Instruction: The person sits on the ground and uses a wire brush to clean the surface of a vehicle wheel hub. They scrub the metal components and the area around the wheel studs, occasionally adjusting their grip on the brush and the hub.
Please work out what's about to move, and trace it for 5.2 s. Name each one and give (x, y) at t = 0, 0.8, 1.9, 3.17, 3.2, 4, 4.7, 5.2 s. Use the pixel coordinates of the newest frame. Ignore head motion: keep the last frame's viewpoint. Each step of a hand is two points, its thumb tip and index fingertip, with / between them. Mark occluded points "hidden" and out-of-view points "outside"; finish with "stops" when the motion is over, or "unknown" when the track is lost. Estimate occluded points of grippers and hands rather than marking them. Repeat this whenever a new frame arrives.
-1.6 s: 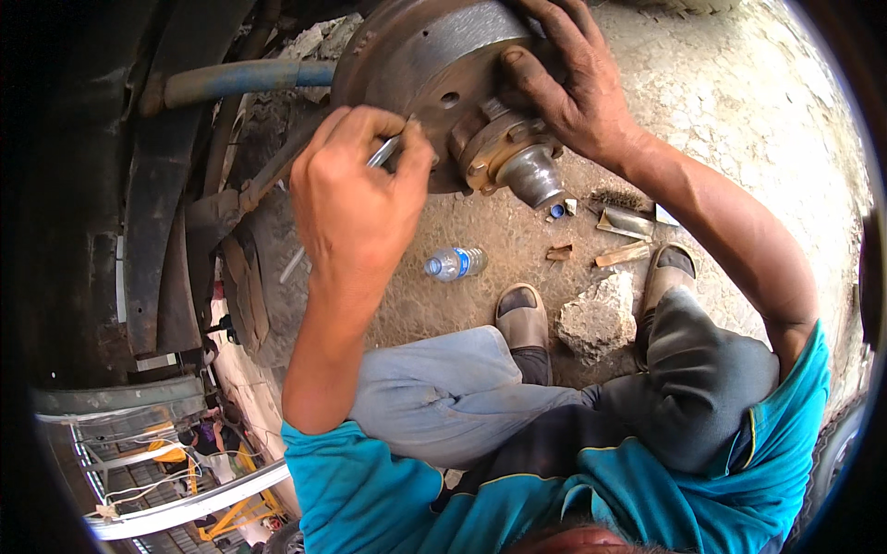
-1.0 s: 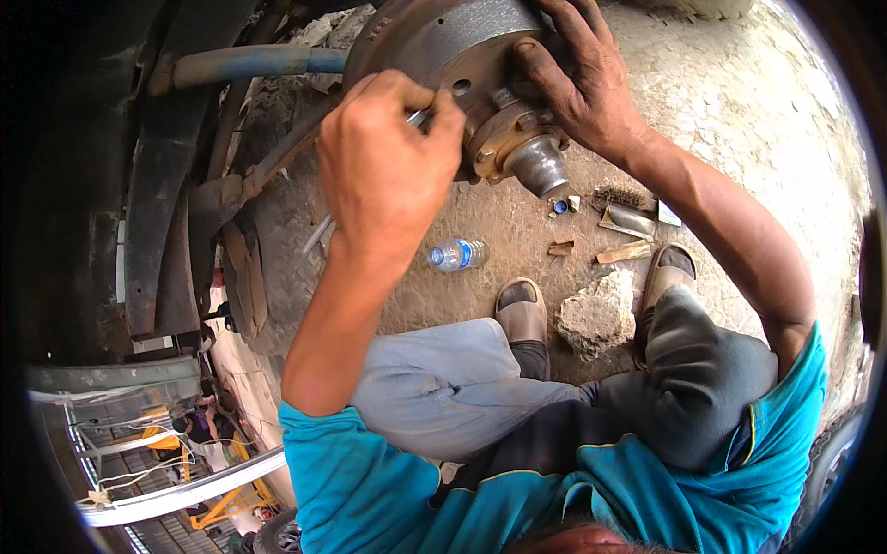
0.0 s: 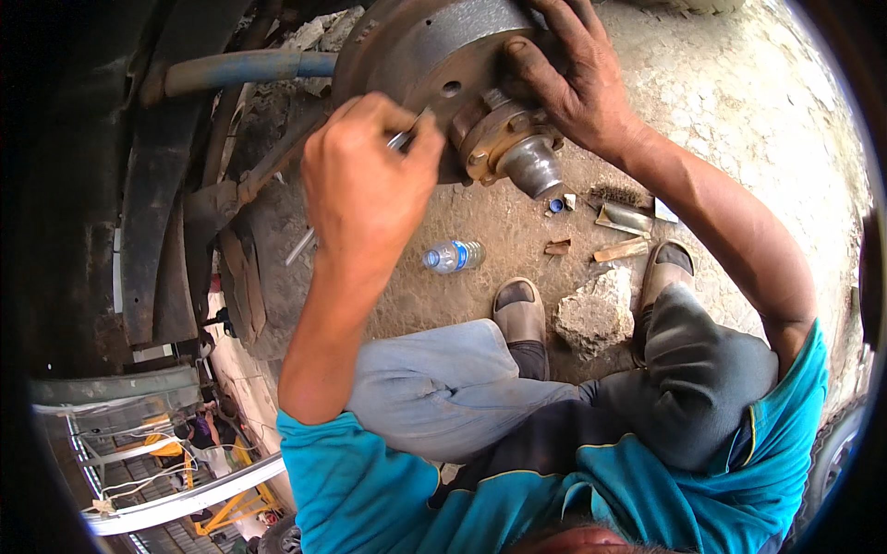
thin wire brush with gray handle: (355, 186) (367, 191) (288, 119) (455, 196) (469, 205) (540, 246) (499, 233) (509, 224)
left hand: (432, 120)/(411, 130) (438, 126)/(418, 139) (302, 128)/(291, 108) (357, 246)/(359, 237) (374, 251)/(373, 241) (409, 187)/(396, 172) (403, 167)/(379, 155) (408, 172)/(381, 160)
right hand: (517, 48)/outside (517, 49)/outside (549, 174)/(520, 106) (422, 203)/(415, 203) (424, 218)/(419, 218) (490, 205)/(487, 180) (475, 185)/(470, 165) (485, 182)/(483, 157)

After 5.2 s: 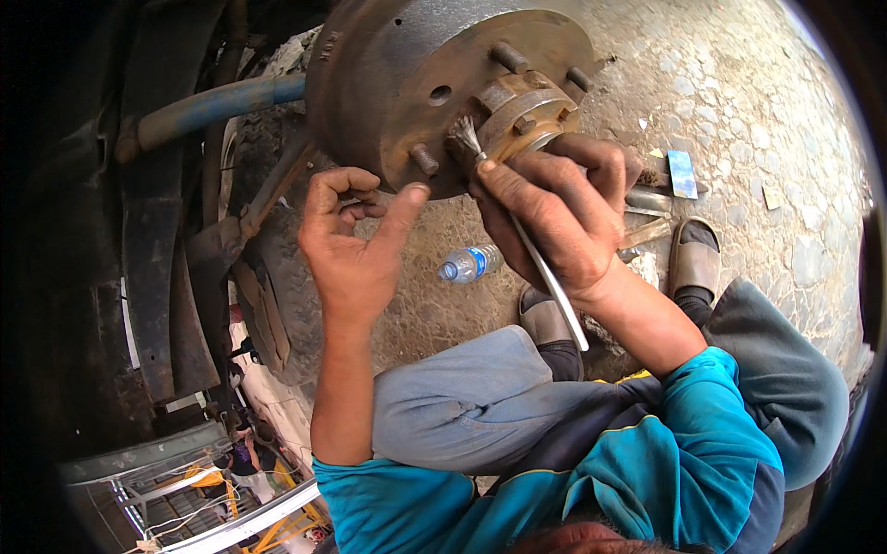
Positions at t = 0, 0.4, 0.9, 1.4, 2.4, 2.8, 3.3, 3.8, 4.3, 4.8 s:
thin wire brush with gray handle: (527, 241) (498, 244) (478, 258) (516, 277) (468, 202) (468, 221) (448, 237) (448, 248) (452, 237) (459, 216)
left hand: (408, 192)/(375, 184) (436, 181)/(379, 177) (420, 202)/(382, 187) (411, 202)/(412, 202) (468, 206)/(464, 197) (454, 222)/(451, 200) (437, 248)/(433, 219) (436, 249)/(429, 236) (438, 230)/(428, 232) (451, 203)/(434, 222)
right hand: (494, 194)/(488, 170) (469, 197)/(463, 171) (466, 227)/(448, 202) (489, 253)/(484, 231) (477, 227)/(476, 205) (467, 240)/(468, 220) (467, 260)/(447, 237) (461, 263)/(445, 238) (457, 254)/(452, 235) (465, 242)/(470, 233)

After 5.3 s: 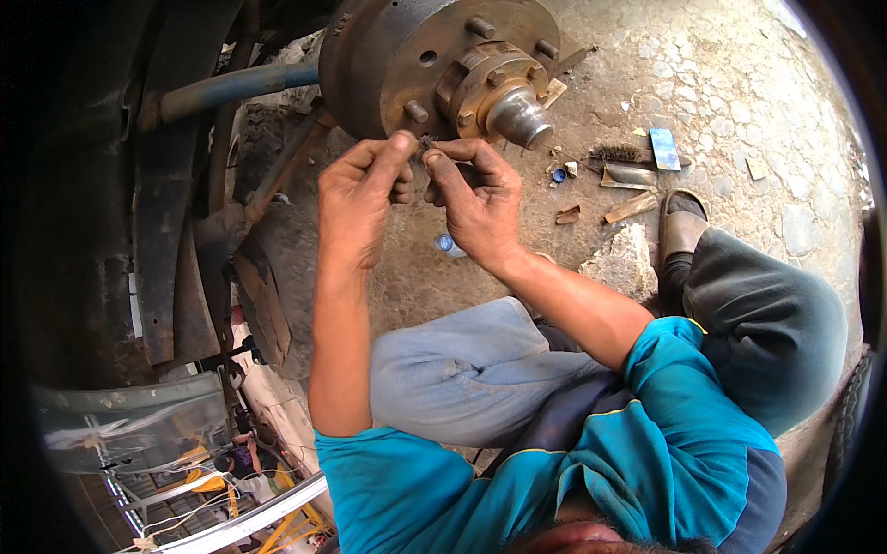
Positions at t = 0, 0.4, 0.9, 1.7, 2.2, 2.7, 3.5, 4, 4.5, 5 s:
thin wire brush with gray handle: (431, 150) (433, 151) (450, 166) (426, 176) (415, 175) (414, 180) stops
left hand: (406, 141)/(410, 151) (374, 153)/(363, 140) (360, 81)/(303, 61) (387, 66)/(319, 36) (386, 70)/(321, 42) (389, 66)/(324, 39) (388, 64)/(328, 37) unknown
right hand: (430, 160)/(429, 157) (434, 157)/(432, 148) (452, 145)/(442, 145) (432, 127)/(417, 142) (421, 123)/(398, 125) (421, 129)/(398, 133) (424, 115)/(393, 127) (419, 120)/(389, 128) stops

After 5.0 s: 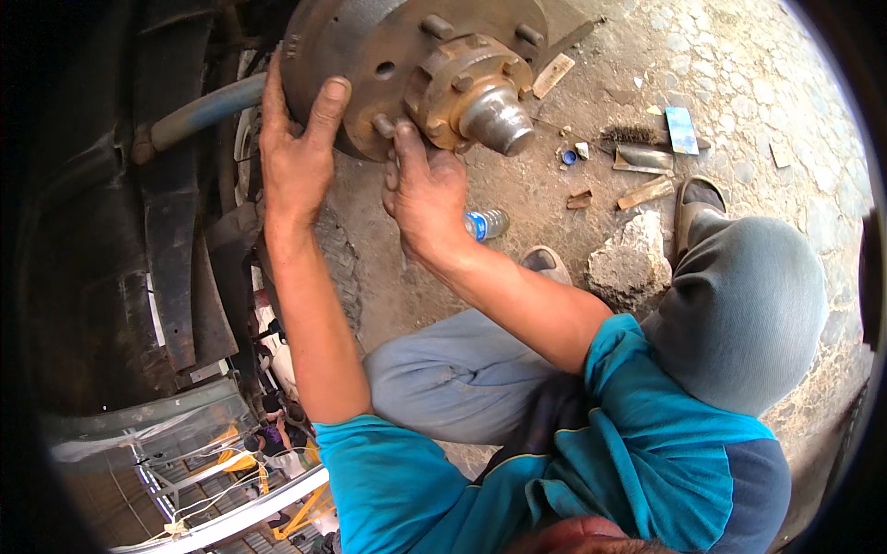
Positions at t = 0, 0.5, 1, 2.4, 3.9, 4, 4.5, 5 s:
thin wire brush with gray handle: (398, 186) (397, 183) (403, 180) (411, 191) (411, 185) (414, 184) (418, 190) (418, 194)
left hand: (343, 80)/(291, 52) (345, 78)/(289, 48) (347, 81)/(290, 54) (346, 75)/(282, 45) (344, 74)/(284, 44) (358, 65)/(294, 39) (351, 76)/(292, 42) (351, 65)/(286, 35)
right hand: (401, 125)/(379, 131) (404, 124)/(383, 138) (404, 131)/(386, 147) (411, 122)/(392, 146) (401, 132)/(408, 166) (401, 131)/(407, 165) (404, 143)/(414, 172) (403, 144)/(408, 172)

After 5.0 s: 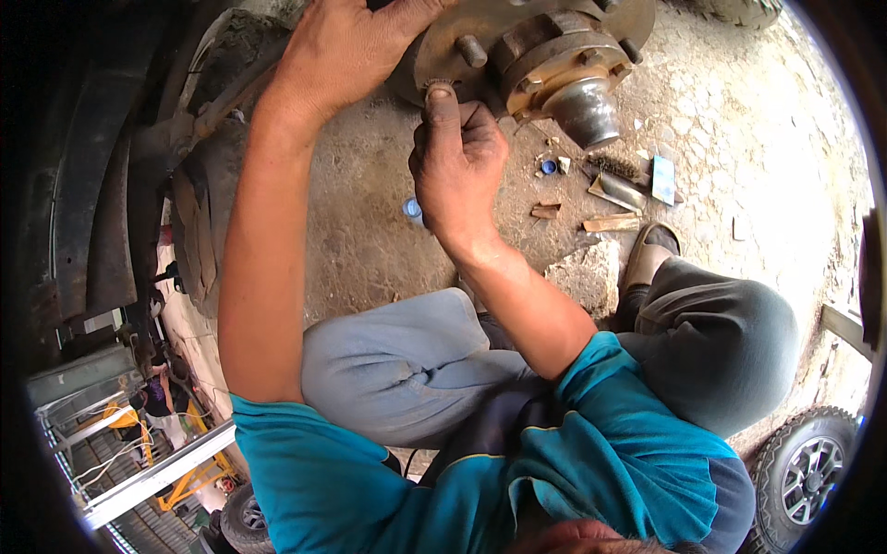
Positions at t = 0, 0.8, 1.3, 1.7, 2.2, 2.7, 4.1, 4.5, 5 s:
thin wire brush with gray handle: (424, 150) (418, 142) (422, 143) (420, 155) (417, 147) (416, 142) (409, 140) stops
right hand: (432, 87)/(418, 121) (430, 75)/(421, 114) (436, 80)/(426, 118) (435, 80)/(430, 119) (429, 77)/(419, 122) (428, 75)/(424, 116) (423, 77)/(419, 120) (412, 59)/(409, 105) (418, 64)/(415, 108)

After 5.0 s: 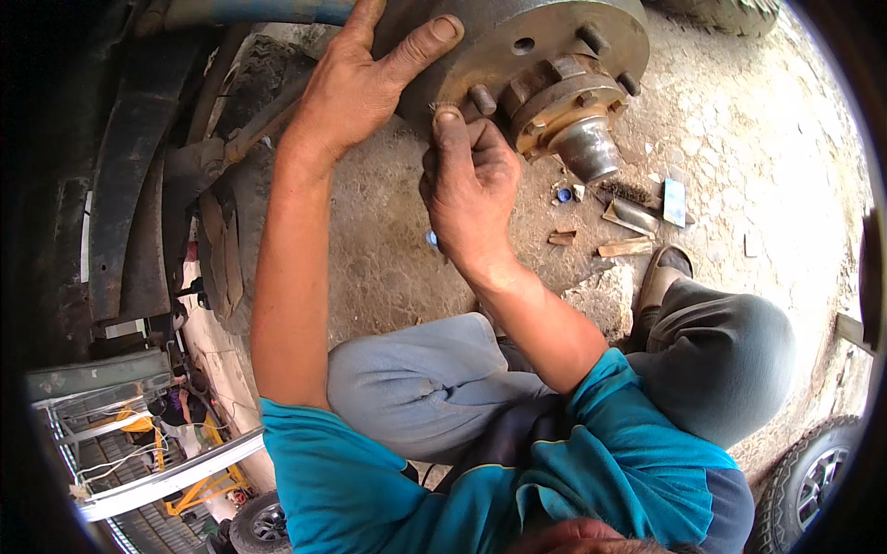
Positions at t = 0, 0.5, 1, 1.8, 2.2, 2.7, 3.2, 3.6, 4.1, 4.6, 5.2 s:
thin wire brush with gray handle: (437, 177) (433, 177) (426, 182) (432, 183) (435, 199) (439, 192) (438, 188) (442, 185) (521, 146) (508, 138) (513, 178)
right hand: (441, 114)/(440, 153) (444, 114)/(438, 154) (443, 117)/(434, 159) (450, 127)/(439, 168) (458, 129)/(442, 157) (469, 124)/(440, 131) (465, 120)/(436, 110) (463, 123)/(439, 143) (505, 164)/(531, 127) (495, 140)/(507, 110) (502, 160)/(498, 126)

